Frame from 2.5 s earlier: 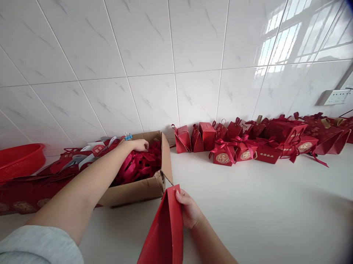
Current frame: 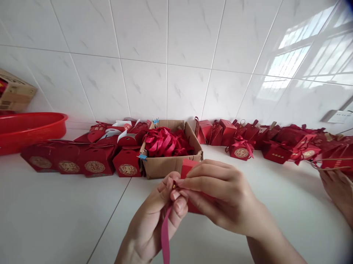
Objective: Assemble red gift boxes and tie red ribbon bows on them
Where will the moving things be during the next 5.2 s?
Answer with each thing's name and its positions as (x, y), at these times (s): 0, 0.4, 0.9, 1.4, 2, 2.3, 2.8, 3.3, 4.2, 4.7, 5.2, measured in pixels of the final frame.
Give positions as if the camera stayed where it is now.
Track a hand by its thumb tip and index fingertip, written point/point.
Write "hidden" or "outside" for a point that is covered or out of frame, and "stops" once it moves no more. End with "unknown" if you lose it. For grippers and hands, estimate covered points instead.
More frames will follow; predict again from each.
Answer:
plain red triangular gift box: (196, 187) (196, 187) (196, 187) (196, 187) (196, 187) (196, 187) (196, 187) (196, 187) (196, 187) (202, 187) (205, 194)
short dark red strap with gold stud: (165, 227) (164, 224) (168, 229) (174, 225) (182, 226) (182, 222) (176, 210) (169, 198) (186, 214) (232, 197) (212, 195)
left hand: (176, 184)/(177, 183) (174, 184)/(168, 182) (175, 187)/(176, 196) (175, 187)/(179, 197) (185, 199)/(183, 200) (181, 201)/(180, 201) (174, 193)/(170, 190) (164, 198)/(161, 202) (172, 198)/(177, 192) (193, 178)/(182, 153) (196, 184)/(197, 178)
right hand: (187, 194)/(179, 191) (190, 195)/(175, 194) (194, 200)/(180, 201) (190, 202)/(184, 202) (193, 200)/(186, 205) (189, 201)/(185, 207) (183, 194)/(179, 201) (173, 207)/(171, 198) (183, 210)/(182, 207) (235, 178)/(237, 180) (213, 189)/(215, 191)

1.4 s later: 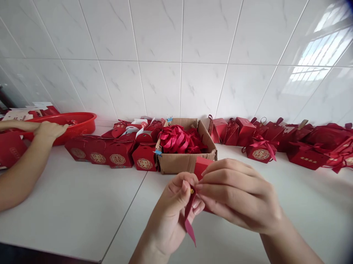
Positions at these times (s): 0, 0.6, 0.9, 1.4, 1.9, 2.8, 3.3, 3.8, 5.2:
plain red triangular gift box: (208, 183) (208, 183) (208, 183) (208, 183) (208, 183) (208, 183) (215, 185) (218, 192) (227, 198)
short dark red strap with gold stud: (188, 215) (196, 217) (196, 214) (191, 202) (183, 190) (199, 207) (248, 197) (225, 193) (224, 197)
left hand: (189, 180)/(193, 191) (199, 192)/(197, 193) (196, 193)/(194, 194) (188, 186)/(185, 183) (178, 190)/(176, 193) (186, 191)/(191, 185) (206, 175)/(195, 149) (209, 181)/(210, 175) (223, 194)/(219, 186)
right hand: (204, 196)/(198, 195) (207, 194)/(200, 198) (203, 195)/(199, 200) (197, 188)/(193, 194) (188, 199)/(186, 189) (197, 203)/(196, 199) (252, 178)/(254, 180) (227, 188)/(229, 190) (229, 192)/(243, 190)

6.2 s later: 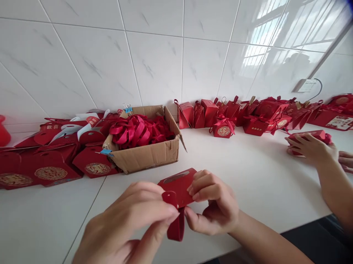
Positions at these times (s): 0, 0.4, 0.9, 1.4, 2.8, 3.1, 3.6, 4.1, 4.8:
plain red triangular gift box: (179, 188) (177, 187) (176, 187) (171, 190) (172, 188) (172, 186) (177, 199) stops
short dark red strap with gold stud: (175, 224) (171, 218) (172, 213) (173, 213) (172, 202) (167, 206) (167, 203) (166, 202) (170, 196)
left hand: (162, 215)/(162, 213) (163, 207)/(179, 205) (172, 202)/(180, 197) (177, 204)/(182, 204) (174, 201)/(165, 168) (172, 195)/(166, 171) (167, 195)/(165, 171) (173, 195)/(166, 173) (174, 190)/(166, 183)
right hand: (184, 209)/(192, 204) (186, 208)/(191, 203) (186, 204)/(193, 200) (185, 206)/(190, 204) (186, 200)/(190, 199) (187, 198)/(191, 198) (180, 205)/(179, 192) (178, 208)/(182, 201) (179, 201)/(185, 202)

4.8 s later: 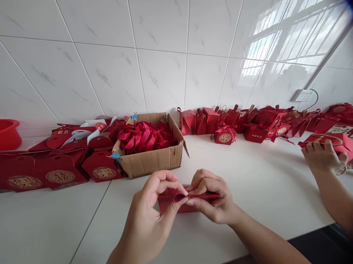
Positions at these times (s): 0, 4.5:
plain red triangular gift box: (185, 200) (205, 130)
left hand: (182, 192)/(175, 185) (112, 160)/(91, 153)
right hand: (187, 202)/(193, 203) (214, 143)/(214, 141)

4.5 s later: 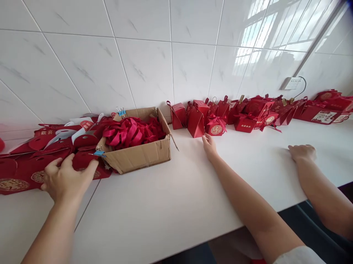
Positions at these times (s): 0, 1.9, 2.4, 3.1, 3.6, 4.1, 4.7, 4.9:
red hexagonal gift box with rope handle: (90, 164) (148, 191) (148, 188) (144, 194) (144, 194) (142, 195) (153, 192) (155, 192)
long red satin ribbon: hidden hidden hidden (150, 168) (141, 179) (156, 169) (168, 170) (169, 170)
left hand: (97, 160)/(75, 155) (154, 196)/(149, 187) (152, 193)/(146, 175) (131, 167)/(130, 164) (127, 177)/(117, 168) (136, 177)/(133, 170) (148, 183)/(153, 171) (149, 184)/(153, 171)

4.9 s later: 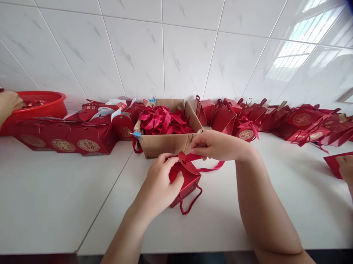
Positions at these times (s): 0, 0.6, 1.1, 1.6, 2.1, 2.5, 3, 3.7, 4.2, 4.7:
long red satin ribbon: (204, 163) (203, 166) (194, 161) (195, 164) (201, 149) (232, 136) (202, 162) (197, 177) (192, 177) (154, 159)
left hand: (180, 171)/(183, 160) (183, 165)/(185, 166) (182, 162)/(183, 164) (169, 157)/(171, 158) (183, 169)/(181, 160) (184, 171)/(180, 160) (169, 171)/(165, 159) (167, 173)/(165, 160) (164, 163)/(162, 175) (73, 145)/(72, 151)
right hand: (193, 153)/(199, 160) (193, 160)/(200, 165) (189, 172)/(176, 159) (181, 161)/(188, 164) (192, 134)/(195, 143) (280, 78)/(266, 98) (183, 147)/(192, 156) (172, 164)/(183, 170) (170, 166)/(180, 173) (208, 170)/(203, 163)

